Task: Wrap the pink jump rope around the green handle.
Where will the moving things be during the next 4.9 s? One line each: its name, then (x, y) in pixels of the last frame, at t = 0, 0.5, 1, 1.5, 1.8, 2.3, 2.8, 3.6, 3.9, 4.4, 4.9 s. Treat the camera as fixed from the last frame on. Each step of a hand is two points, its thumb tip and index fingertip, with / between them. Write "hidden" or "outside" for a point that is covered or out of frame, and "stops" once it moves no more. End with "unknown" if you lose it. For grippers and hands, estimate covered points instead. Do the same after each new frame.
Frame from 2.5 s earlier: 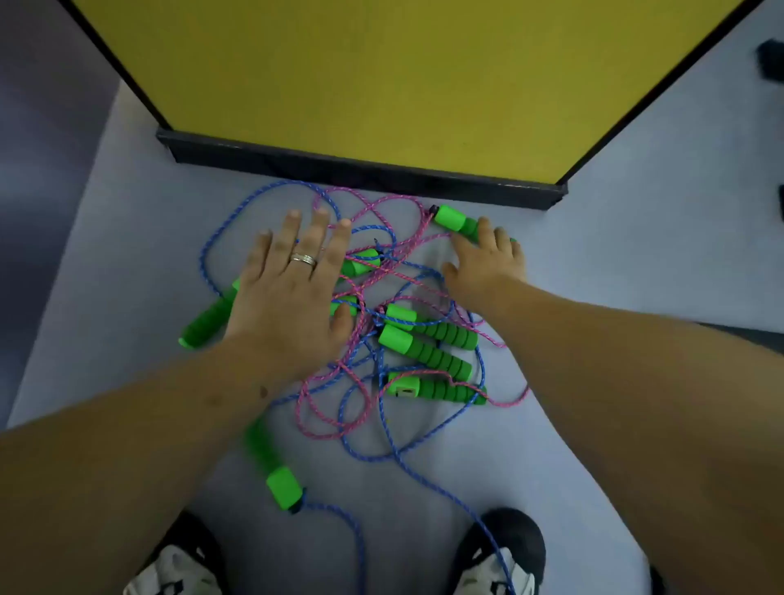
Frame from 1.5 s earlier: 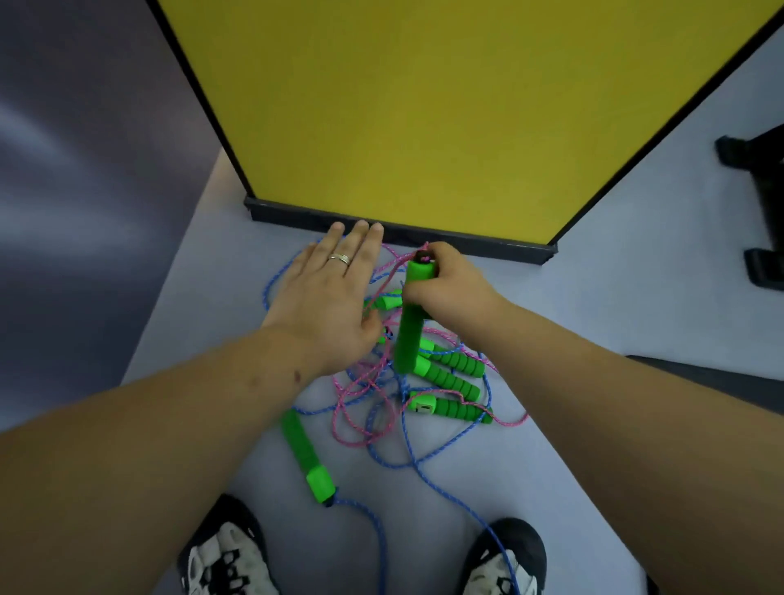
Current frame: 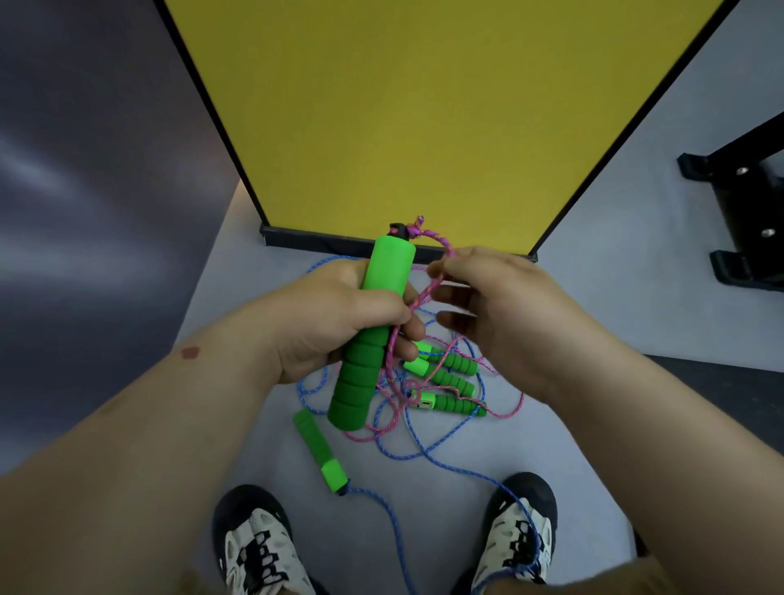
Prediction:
pink jump rope with green handles: (370, 334) (357, 338) (355, 331) stops
left hand: (413, 321)/(418, 306) (417, 326)/(413, 321) (403, 316)/(407, 315) (404, 317)/(407, 317) (404, 317)/(407, 314) (397, 310)/(407, 312) (402, 317)/(408, 314) (405, 310)/(407, 310) (409, 313)/(408, 308) (401, 309)/(406, 309) (410, 315)/(406, 308)
right hand: (440, 262)/(432, 274) (478, 226)/(469, 222) (443, 249)/(441, 239) (481, 219)/(476, 216) (422, 269)/(409, 262) (480, 222)/(478, 215) (426, 255)/(415, 258) (477, 221)/(477, 227) (422, 260)/(426, 268) (487, 214)/(487, 220) (419, 265)/(422, 271)

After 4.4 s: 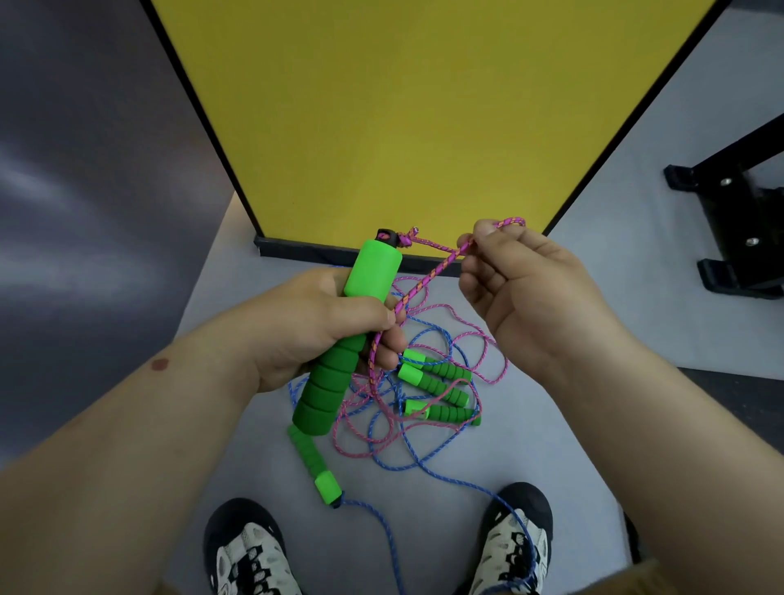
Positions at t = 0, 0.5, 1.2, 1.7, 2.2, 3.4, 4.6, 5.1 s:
right hand: (475, 227)/(475, 233) (409, 277)/(412, 283) (427, 256)/(431, 265) (437, 255)/(441, 256) (416, 270)/(417, 272) (415, 274)/(416, 278) (468, 231)/(474, 236) (405, 285)/(412, 289)

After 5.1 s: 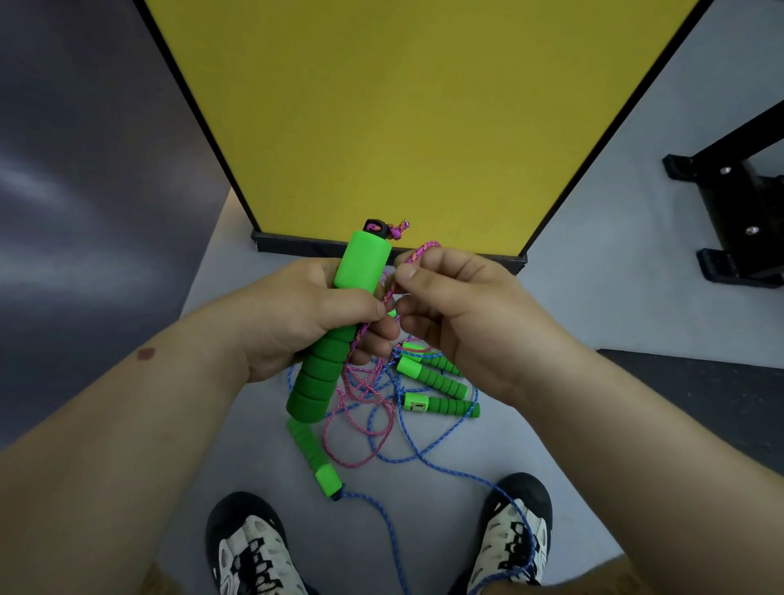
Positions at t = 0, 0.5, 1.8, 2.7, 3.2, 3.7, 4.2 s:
right hand: (399, 274)/(405, 277) (464, 220)/(468, 219) (406, 265)/(404, 265) (395, 278)/(396, 278) (456, 227)/(458, 224) (409, 268)/(409, 264) (437, 236)/(435, 235)

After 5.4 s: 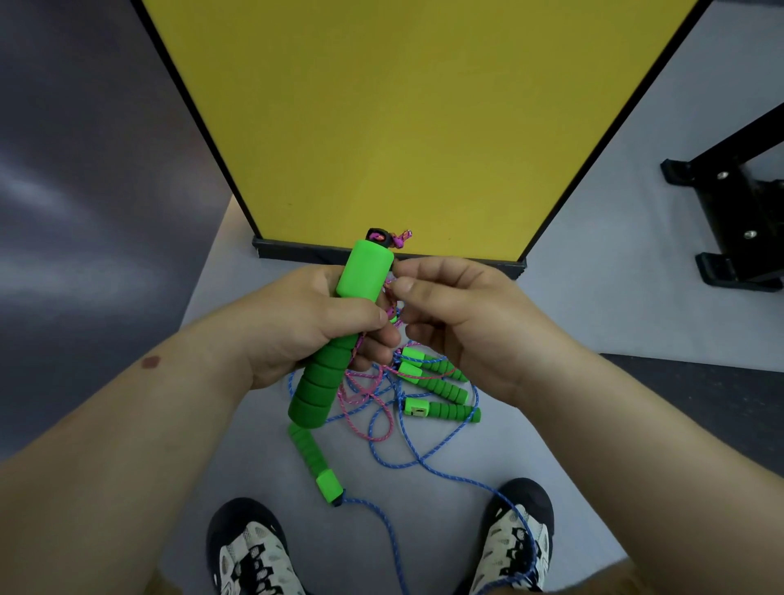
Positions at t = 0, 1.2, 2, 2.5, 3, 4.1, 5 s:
right hand: (396, 288)/(390, 276) (446, 239)/(442, 249) (421, 257)/(420, 254) (412, 260)/(414, 263) (458, 227)/(463, 228) (432, 245)/(434, 249) (403, 279)/(412, 281)

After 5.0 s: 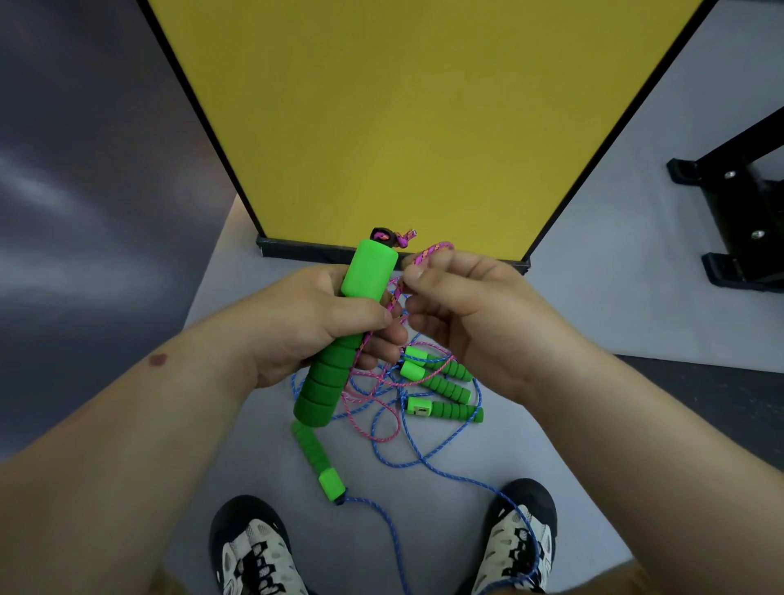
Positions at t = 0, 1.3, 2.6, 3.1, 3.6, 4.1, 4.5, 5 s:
right hand: (405, 277)/(415, 279) (465, 225)/(470, 234) (407, 275)/(412, 278) (438, 241)/(442, 246) (450, 237)/(450, 238) (404, 277)/(416, 287) (459, 231)/(458, 234) (400, 280)/(404, 287)

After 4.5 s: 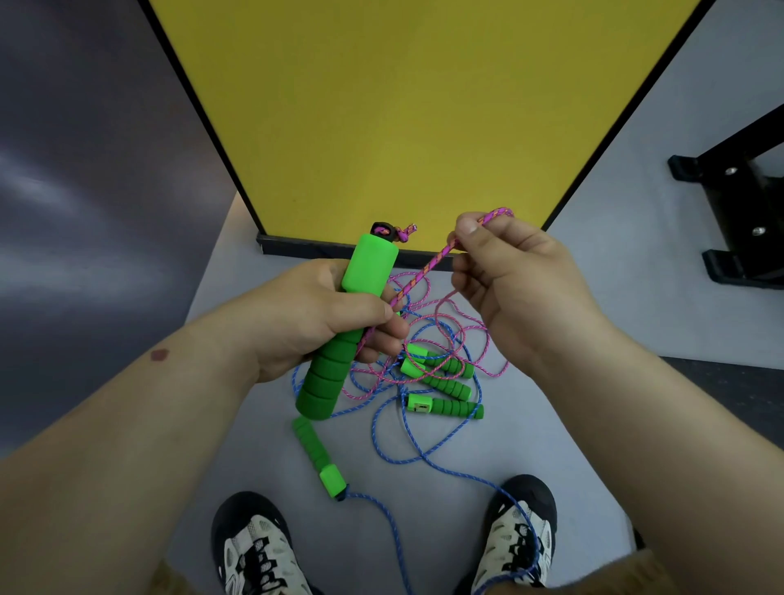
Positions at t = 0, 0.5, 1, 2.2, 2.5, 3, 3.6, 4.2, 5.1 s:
right hand: (460, 227)/(459, 230) (401, 276)/(405, 283) (455, 228)/(455, 234) (416, 259)/(418, 260) (461, 225)/(462, 225) (417, 261)/(415, 261) (403, 273)/(407, 279) (433, 240)/(431, 242) (404, 271)/(409, 274)

